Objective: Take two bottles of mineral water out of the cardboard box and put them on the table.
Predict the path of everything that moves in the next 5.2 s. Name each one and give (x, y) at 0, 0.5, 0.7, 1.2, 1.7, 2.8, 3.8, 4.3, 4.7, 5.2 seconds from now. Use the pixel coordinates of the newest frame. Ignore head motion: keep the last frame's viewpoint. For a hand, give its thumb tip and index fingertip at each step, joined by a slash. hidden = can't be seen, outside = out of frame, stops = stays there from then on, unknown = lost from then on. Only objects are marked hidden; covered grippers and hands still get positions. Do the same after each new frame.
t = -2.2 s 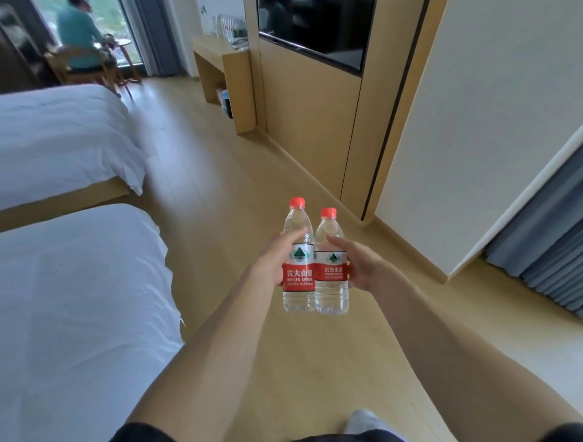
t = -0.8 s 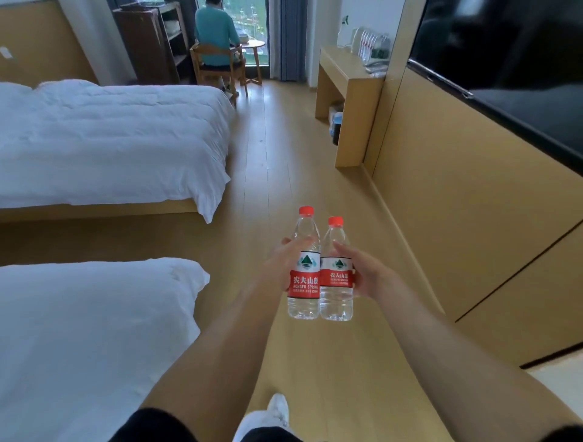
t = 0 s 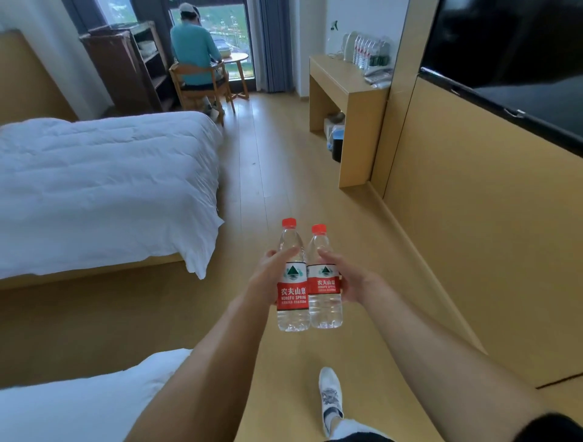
red-capped water bottle: (291, 278) (270, 184) (264, 170) (238, 143) (214, 113) (200, 87) (179, 60) (172, 49) (177, 44) (179, 34)
red-capped water bottle: (323, 278) (293, 182) (284, 167) (256, 142) (231, 113) (212, 83) (190, 63) (182, 51) (186, 46) (188, 38)
left hand: (302, 250)/(289, 257) (275, 159)/(264, 171) (266, 146)/(257, 159) (240, 123)/(235, 137) (216, 96)/(213, 107) (201, 74)/(197, 82) (180, 50)/(179, 55) (173, 40)/(172, 45) (178, 35)/(177, 40) (180, 27)/(180, 30)
right hand: (313, 253)/(307, 268) (281, 164)/(278, 181) (273, 150)/(270, 169) (246, 127)/(246, 144) (224, 99)/(225, 112) (207, 74)/(209, 79) (187, 53)/(188, 59) (177, 42)/(180, 48) (182, 39)/(184, 43) (184, 33)/(188, 37)

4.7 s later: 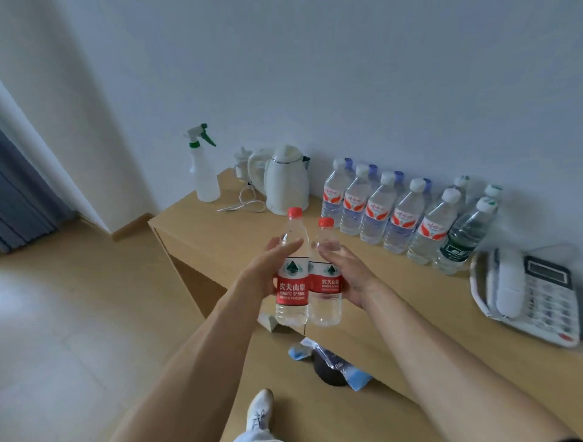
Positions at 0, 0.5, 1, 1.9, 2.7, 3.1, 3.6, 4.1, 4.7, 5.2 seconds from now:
red-capped water bottle: (292, 270) (305, 197) (304, 177) (366, 135) (406, 105) (433, 93) (462, 79) (446, 94) (450, 89) (447, 93)
red-capped water bottle: (325, 273) (333, 210) (326, 190) (384, 146) (417, 115) (440, 104) (466, 93) (448, 109) (458, 102) (453, 107)
left hand: (304, 241)/(295, 240) (305, 163)/(302, 163) (308, 150)/(304, 147) (369, 122)/(369, 114) (406, 103)/(414, 95) (432, 96)/(441, 87) (462, 84)/(473, 73) (449, 93)/(453, 86) (456, 92)/(459, 83) (452, 94)/(455, 87)
right hand: (316, 249)/(318, 247) (315, 175)/(320, 180) (311, 162)/(321, 155) (375, 125)/(385, 120) (412, 108)/(430, 104) (435, 103)/(454, 97) (461, 95)/(485, 88) (444, 107)/(461, 104) (457, 104)/(471, 103) (450, 106)/(464, 106)

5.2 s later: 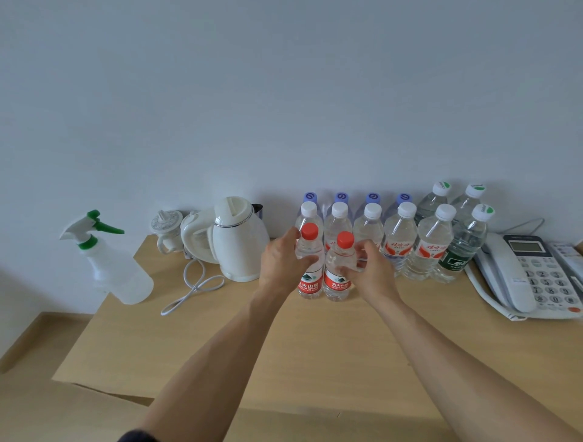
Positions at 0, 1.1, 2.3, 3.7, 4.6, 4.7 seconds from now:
red-capped water bottle: (310, 262) (291, 269) (107, 337) hidden hidden hidden
red-capped water bottle: (340, 267) (321, 266) (143, 321) hidden hidden hidden
left hand: (315, 256)/(300, 243) (295, 262)/(274, 251) (297, 244)/(287, 233) (304, 267)/(299, 254) outside outside
right hand: (335, 269)/(352, 253) (321, 270)/(328, 247) (312, 259)/(318, 249) (336, 272)/(348, 251) outside outside

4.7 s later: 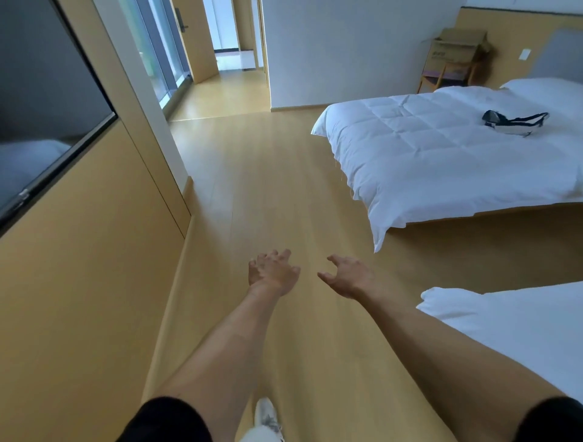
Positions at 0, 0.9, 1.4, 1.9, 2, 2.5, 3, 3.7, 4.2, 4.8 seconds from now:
left hand: (296, 266)/(287, 255) (395, 222)/(394, 216) (444, 210)/(441, 205) (476, 180)/(472, 176) (471, 181)/(466, 177) (465, 153)/(463, 151) (473, 147)/(471, 147) (483, 136)/(479, 136) (484, 124)/(482, 125) (481, 117)/(479, 119)
right hand: (318, 270)/(329, 258) (410, 235)/(426, 233) (456, 223)/(471, 222) (489, 190)/(500, 188) (484, 189)/(494, 187) (478, 162)/(487, 160) (483, 153)/(492, 154) (491, 142)/(497, 143) (493, 129)/(499, 130) (490, 121)/(497, 123)

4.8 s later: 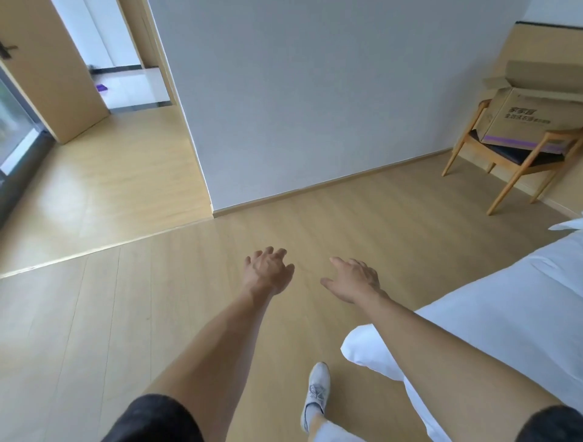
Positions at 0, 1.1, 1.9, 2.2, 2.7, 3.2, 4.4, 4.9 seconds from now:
left hand: (290, 263)/(284, 252) (299, 147)/(294, 146) (289, 104)/(287, 105) (292, 91)/(290, 91) (327, 81)/(325, 81) (372, 78)/(376, 79) (442, 77)/(445, 77) (467, 75)/(469, 75)
right hand: (322, 278)/(334, 260) (318, 157)/(325, 152) (304, 108)/(311, 106) (305, 96)/(311, 95) (334, 86)/(341, 86) (378, 83)/(386, 85) (449, 79)/(458, 79) (477, 80)/(487, 82)

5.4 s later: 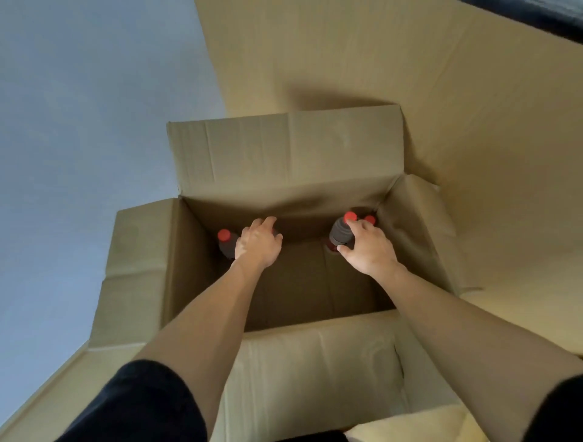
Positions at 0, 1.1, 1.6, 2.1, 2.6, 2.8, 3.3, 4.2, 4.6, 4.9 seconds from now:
red-capped water bottle: hidden (203, 137) (183, 162) (200, 201) (202, 225) (205, 236) (214, 249) (212, 232) (216, 212) (214, 206)
red-capped water bottle: (342, 232) (249, 120) (218, 136) (210, 169) (210, 196) (210, 203) (219, 216) (223, 205) (230, 189) (232, 183)
left hand: (279, 231)/(273, 215) (212, 136)/(199, 113) (193, 153)/(179, 141) (193, 175)/(188, 172) (191, 188)/(197, 200) (191, 192)/(201, 207) (200, 207)/(207, 218) (202, 192)/(206, 206) (210, 171)/(220, 183) (213, 164)/(213, 181)
right hand: (339, 244)/(349, 216) (250, 130)/(242, 111) (219, 141)/(218, 129) (200, 162)/(202, 166) (195, 181)/(198, 194) (194, 186)/(199, 201) (206, 205)/(210, 215) (210, 190)/(210, 205) (216, 174)/(215, 188) (217, 166)/(218, 181)

